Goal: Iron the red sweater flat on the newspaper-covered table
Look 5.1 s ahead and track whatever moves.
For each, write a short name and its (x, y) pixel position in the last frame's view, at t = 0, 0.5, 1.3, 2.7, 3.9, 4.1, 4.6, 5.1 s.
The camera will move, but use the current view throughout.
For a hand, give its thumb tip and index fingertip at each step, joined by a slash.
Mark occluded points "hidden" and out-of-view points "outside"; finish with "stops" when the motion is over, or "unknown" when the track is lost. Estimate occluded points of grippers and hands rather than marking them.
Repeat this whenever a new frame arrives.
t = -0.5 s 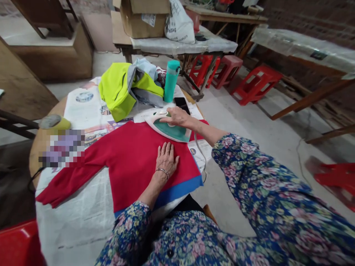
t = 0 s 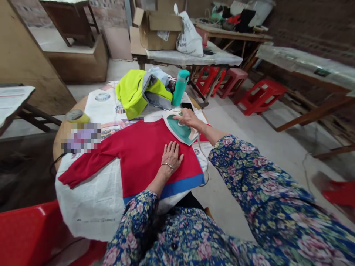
white and teal iron: (180, 127) (182, 128) (158, 122) (148, 164) (163, 174) (161, 176) (203, 172) (194, 143)
left hand: (180, 155)/(179, 144) (181, 156)/(179, 146) (185, 158)/(184, 148) (145, 201)/(148, 193) (143, 174)/(141, 171) (140, 174)/(140, 170) (144, 174)/(141, 169) (145, 174)/(146, 164)
right hand: (171, 118)/(176, 118) (174, 126)/(178, 121) (152, 119)/(154, 113) (141, 165)/(143, 158) (155, 172)/(160, 165) (148, 172)/(156, 170) (195, 159)/(203, 163) (188, 130)/(193, 133)

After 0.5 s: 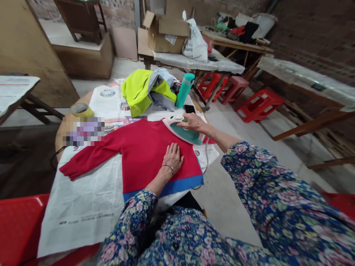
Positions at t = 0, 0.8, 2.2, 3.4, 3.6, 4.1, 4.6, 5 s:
white and teal iron: (184, 129) (161, 122) (149, 162) (164, 172) (162, 174) (203, 172) (196, 144) (202, 164)
left hand: (180, 156)/(179, 146) (185, 159)/(184, 149) (144, 199)/(147, 191) (143, 171)/(141, 168) (140, 171)/(140, 168) (143, 172)/(141, 167) (144, 172)/(147, 162) (149, 169)/(149, 162)
right hand: (176, 126)/(180, 122) (155, 118)/(157, 112) (142, 162)/(144, 155) (156, 169)/(162, 163) (149, 169)/(157, 167) (196, 159)/(203, 163) (190, 131)/(195, 134) (195, 150)/(202, 154)

